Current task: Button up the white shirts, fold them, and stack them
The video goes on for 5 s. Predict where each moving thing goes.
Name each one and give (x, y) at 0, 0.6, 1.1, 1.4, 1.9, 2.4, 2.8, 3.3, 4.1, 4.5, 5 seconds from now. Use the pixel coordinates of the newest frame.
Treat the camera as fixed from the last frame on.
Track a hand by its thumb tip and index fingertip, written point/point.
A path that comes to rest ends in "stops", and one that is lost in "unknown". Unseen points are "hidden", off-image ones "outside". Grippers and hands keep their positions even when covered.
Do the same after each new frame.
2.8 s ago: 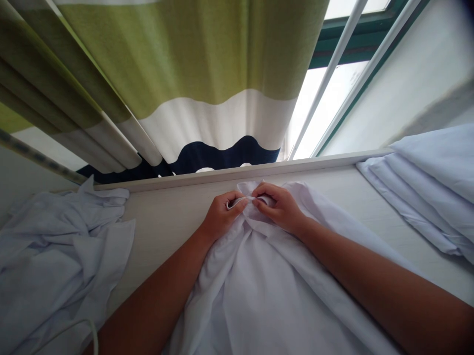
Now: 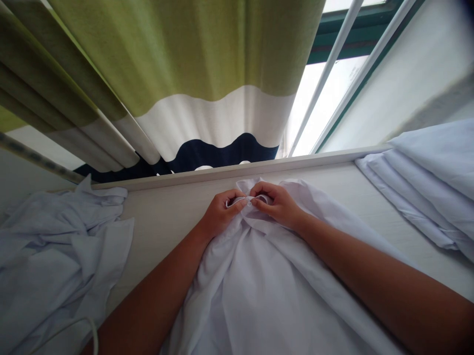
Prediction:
white button-up shirt: (271, 280) (271, 281) (271, 281) (271, 281) (271, 280) (271, 280) (277, 286) (281, 311) (314, 352) (319, 351) (311, 341)
left hand: (249, 201)/(248, 205) (250, 202)/(249, 205) (248, 201)/(246, 204) (246, 198)/(246, 201) (243, 195)/(245, 198) (242, 194)/(243, 198) (241, 194)/(237, 184) (220, 247)/(211, 245) (257, 243)/(256, 244) (269, 238)/(268, 243) (258, 248)/(256, 247)
right hand: (251, 201)/(252, 200) (252, 200)/(252, 200) (251, 204)/(251, 201) (254, 201)/(253, 195) (259, 190)/(257, 194) (256, 192)/(256, 192) (255, 194)/(252, 190) (260, 192)/(256, 189) (279, 249)/(285, 250) (281, 254)/(275, 243) (277, 256)/(275, 252)

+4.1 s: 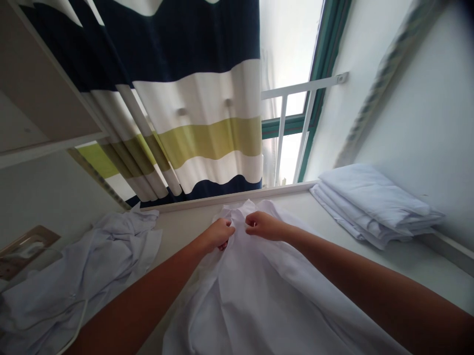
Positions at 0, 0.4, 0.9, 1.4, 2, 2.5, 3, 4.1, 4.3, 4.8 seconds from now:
white button-up shirt: (265, 288) (266, 284) (264, 282) (258, 278) (260, 283) (263, 285) stops
left hand: (236, 230)/(237, 232) (241, 225)/(243, 231) (238, 235)/(238, 236) (239, 236)/(239, 229) (246, 241)/(246, 236) (247, 239)/(248, 235) (245, 237)/(246, 235) (247, 243)/(248, 237) (246, 243)/(246, 236) (244, 237)/(243, 238)
right hand: (247, 231)/(250, 231) (245, 230)/(246, 229) (246, 235)/(246, 235) (245, 237)/(240, 236) (246, 239)/(248, 237) (247, 239)/(248, 238) (251, 237)/(244, 233) (249, 237)/(249, 237) stops

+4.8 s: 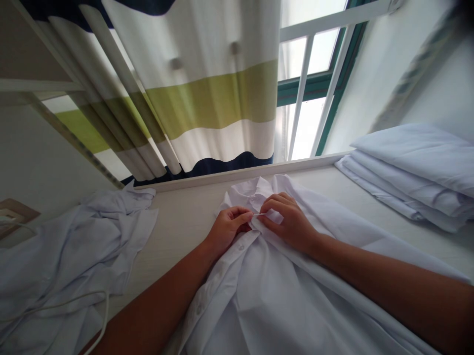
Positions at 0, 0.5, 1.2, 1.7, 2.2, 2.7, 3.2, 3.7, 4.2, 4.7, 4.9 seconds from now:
left hand: (254, 213)/(252, 216) (255, 214)/(252, 215) (257, 215)/(255, 218) (258, 214)/(256, 220) (259, 215)/(259, 221) (256, 213)/(254, 219) (258, 215)/(257, 219) (259, 216)/(258, 220) (258, 215)/(256, 219) (259, 213)/(259, 220) (260, 217)/(260, 222)

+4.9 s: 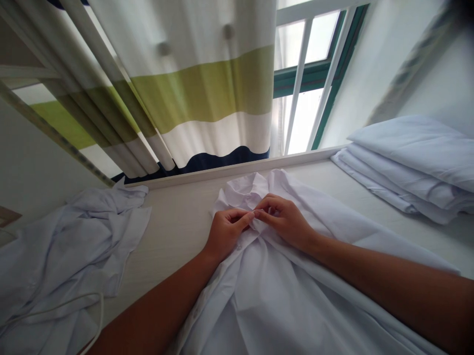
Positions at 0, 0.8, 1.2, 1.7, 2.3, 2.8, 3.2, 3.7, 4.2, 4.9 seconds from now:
white button-up shirt: (281, 275) (282, 278) (282, 280) stops

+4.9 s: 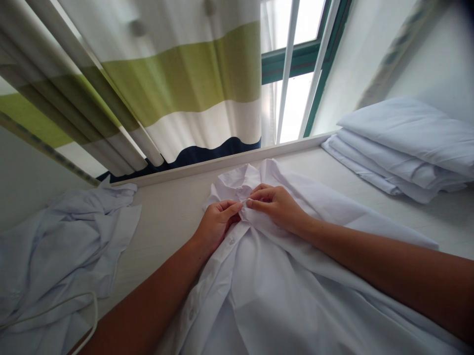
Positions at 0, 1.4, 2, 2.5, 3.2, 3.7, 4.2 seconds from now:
left hand: (245, 204)/(244, 207) (246, 207)/(248, 213) (247, 206)/(246, 208) (247, 208)/(244, 211) (249, 211)/(245, 214) (250, 215)/(246, 217) (250, 211)/(248, 213)
right hand: (247, 203)/(245, 206) (249, 203)/(249, 206) (249, 202)/(250, 207) (248, 207)/(251, 209) (253, 210)/(253, 211) (250, 212)/(254, 213) (249, 211)/(252, 209)

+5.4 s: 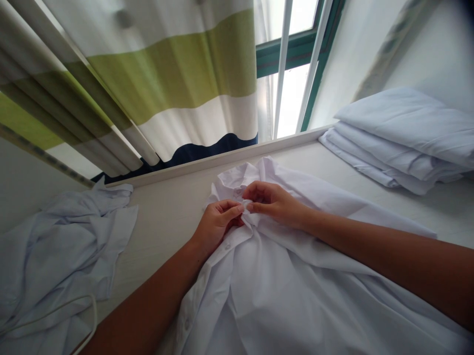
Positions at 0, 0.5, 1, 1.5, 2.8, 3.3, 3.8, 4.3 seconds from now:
left hand: (246, 206)/(245, 209) (245, 205)/(242, 208) (247, 206)/(248, 210) (247, 207)/(249, 211) (252, 212)/(249, 213) stops
right hand: (246, 207)/(246, 202) (246, 204)/(249, 207) (248, 204)/(250, 209) (249, 204)/(251, 209) (249, 207)/(253, 211) (248, 208)/(248, 207) (248, 210)/(250, 209) (254, 210)/(253, 209)

